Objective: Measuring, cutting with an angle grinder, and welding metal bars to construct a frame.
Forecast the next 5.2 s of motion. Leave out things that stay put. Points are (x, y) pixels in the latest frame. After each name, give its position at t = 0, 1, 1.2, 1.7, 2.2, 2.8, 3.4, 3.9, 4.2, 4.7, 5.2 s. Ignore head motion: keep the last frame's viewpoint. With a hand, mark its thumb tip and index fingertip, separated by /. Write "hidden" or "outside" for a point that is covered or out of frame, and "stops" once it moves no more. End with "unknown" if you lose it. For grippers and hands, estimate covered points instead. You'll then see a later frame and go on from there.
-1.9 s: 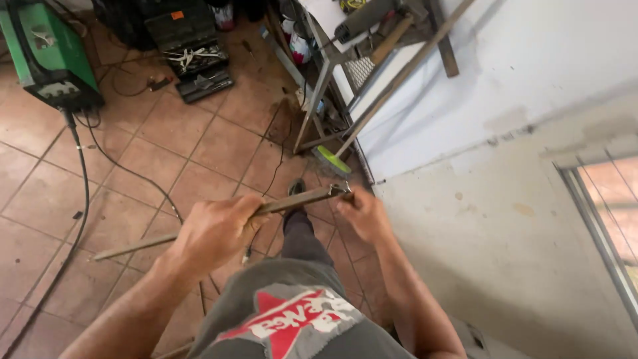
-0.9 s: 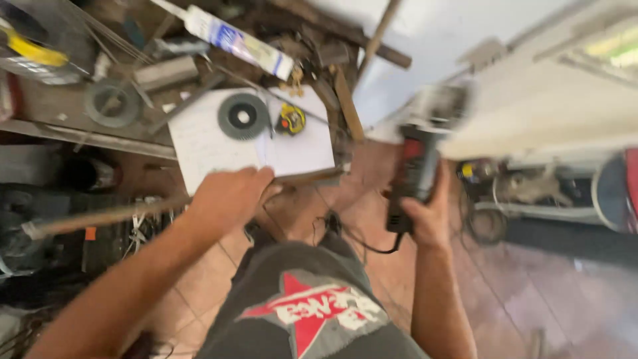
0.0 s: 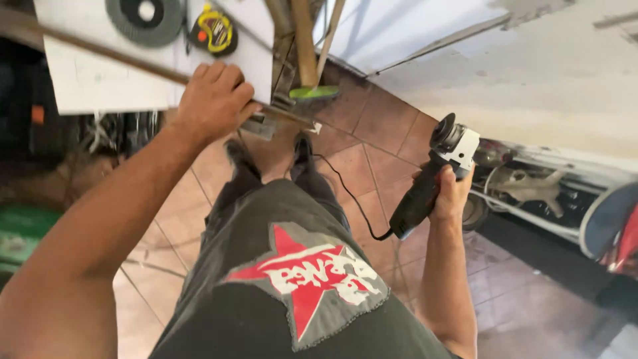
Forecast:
long steel angle bar: (164, 73) (217, 96) (218, 97) (225, 98) (229, 98) (232, 95) (233, 92) (237, 90) stops
black and silver angle grinder: (437, 177) (336, 141) (334, 142) (335, 142) (329, 137) (326, 137) (323, 139) (326, 140) (319, 136) (317, 136) (313, 137)
left hand: (258, 110)/(244, 96) (270, 116)/(251, 95) (272, 115)/(250, 97) (271, 116)/(251, 97) (273, 115)/(253, 96) (275, 113)/(254, 96) (276, 113)/(255, 93) stops
right hand: (439, 163)/(448, 157) (362, 164)/(354, 117) (360, 165)/(352, 115) (367, 160)/(355, 115) (362, 157)/(349, 110) (363, 158)/(348, 112) (361, 155)/(348, 109) (365, 155)/(351, 110) (357, 152)/(349, 106) (360, 151)/(346, 106) (360, 150)/(341, 107)

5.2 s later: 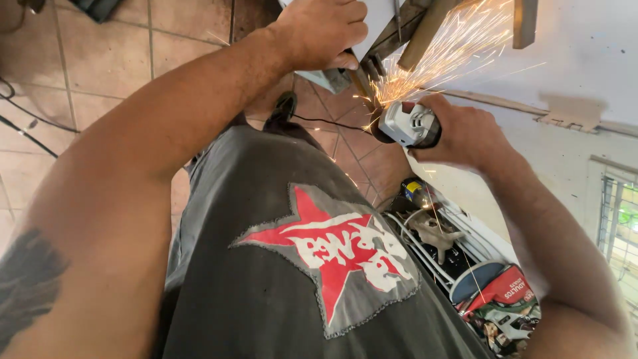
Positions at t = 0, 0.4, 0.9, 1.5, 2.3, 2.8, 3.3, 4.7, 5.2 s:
long steel angle bar: (331, 18) (329, 17) outside outside outside outside (296, 7) (307, 12) (308, 12)
black and silver angle grinder: (414, 126) (413, 127) (432, 136) (399, 182) (413, 201) (419, 186) (416, 182) (394, 153) (399, 147)
left hand: (350, 69)/(349, 37) (351, 69)/(349, 36) (355, 70)/(351, 37) (362, 17)/(357, 9) outside (328, 87)/(348, 59) (346, 66)/(326, 53) (333, 76)/(333, 56) (335, 78)/(336, 58)
right hand: (417, 156)/(419, 108) (418, 156)/(417, 108) (426, 164)/(444, 120) (385, 180)/(412, 158) (405, 198)/(423, 179) (405, 199)/(430, 166) (404, 204)/(426, 168) (392, 181)/(406, 136) (398, 177)/(412, 133)

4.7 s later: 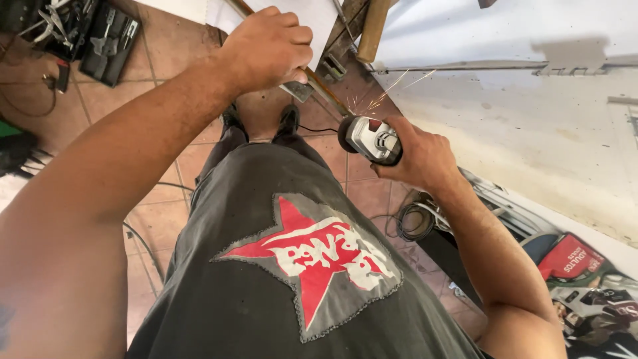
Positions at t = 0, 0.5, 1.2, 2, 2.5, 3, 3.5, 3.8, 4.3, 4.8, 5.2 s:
long steel angle bar: (261, 28) (260, 28) (263, 29) (264, 31) (262, 32) (263, 31) (265, 29) (271, 26) (263, 23) outside outside
black and silver angle grinder: (377, 142) (378, 135) (380, 133) (379, 129) (385, 130) (380, 128) (394, 129) (417, 145) (403, 183) (461, 130) (242, 8)
left hand: (302, 81)/(296, 62) (306, 82)/(301, 63) (308, 81)/(308, 62) (309, 81)/(304, 64) (309, 82)/(307, 66) (309, 83)/(302, 68) (310, 77)/(313, 62) (301, 82)/(300, 63) (291, 81)/(299, 60) (414, 164)/(402, 123) (253, 97)/(211, 45)
right hand: (381, 170)/(385, 122) (385, 164)/(391, 117) (392, 161)/(391, 115) (392, 157)/(386, 109) (398, 156)/(395, 110) (396, 155)/(388, 107) (408, 160)/(405, 110) (409, 171)/(424, 130) (384, 184)/(401, 156) (426, 120)/(466, 85) (273, 50)/(284, 20)

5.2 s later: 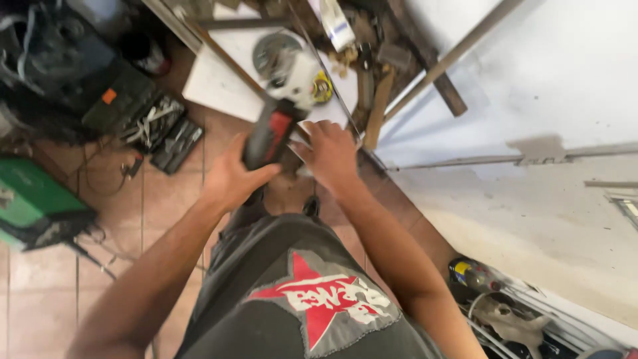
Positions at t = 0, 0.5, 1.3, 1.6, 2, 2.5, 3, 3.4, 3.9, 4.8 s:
long steel angle bar: (249, 80) (322, 107) (397, 351) outside outside outside outside outside outside outside
black and silver angle grinder: (282, 112) (218, 84) (348, 60) (329, 74) stops
left hand: (282, 167)/(258, 136) (209, 141)/(196, 104) (318, 88)/(316, 46) (367, 214)/(378, 190) outside outside outside outside outside outside
right hand: (299, 142)/(308, 124) (323, 154)/(340, 148) (366, 353)/(371, 355) outside outside outside outside outside outside outside

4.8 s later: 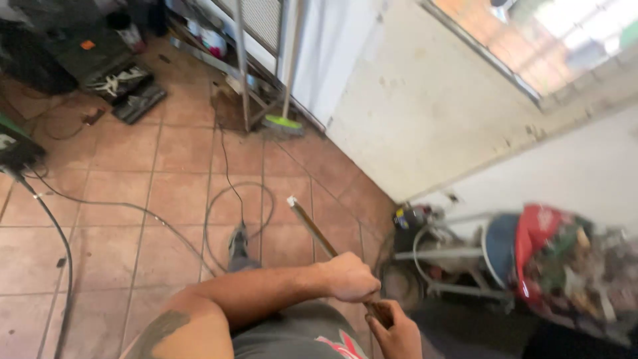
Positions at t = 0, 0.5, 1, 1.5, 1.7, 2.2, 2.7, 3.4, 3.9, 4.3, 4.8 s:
long steel angle bar: (344, 267) (274, 126) (313, 10) (293, 2) outside (293, 27) (340, 182) outside outside outside outside
left hand: (371, 293)/(360, 292) (281, 93)/(280, 95) outside outside outside (278, 9)/(280, 7) (325, 189)/(325, 185) outside outside outside outside
right hand: (369, 319)/(376, 306) (308, 166)/(313, 162) (317, 28)/(319, 29) (284, 12)/(286, 10) (272, 7)/(277, 8) (273, 62)/(280, 61) (342, 184)/(353, 195) outside outside outside outside

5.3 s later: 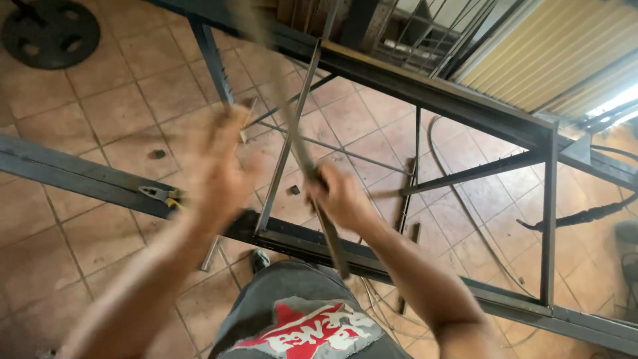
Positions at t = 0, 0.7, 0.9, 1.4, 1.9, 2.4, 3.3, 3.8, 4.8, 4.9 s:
long steel angle bar: (301, 155) (292, 145) (290, 146) (290, 140) (285, 156) stops
left hand: (260, 152)/(253, 120) (292, 186)/(282, 158) (290, 187)/(281, 159) (289, 179)/(281, 157) stops
right hand: (301, 188)/(308, 188) (286, 145)/(286, 154) (285, 147)/(285, 155) (283, 149)/(285, 152) (298, 247)/(296, 241) (296, 246)/(295, 242) (293, 255)/(296, 241) stops

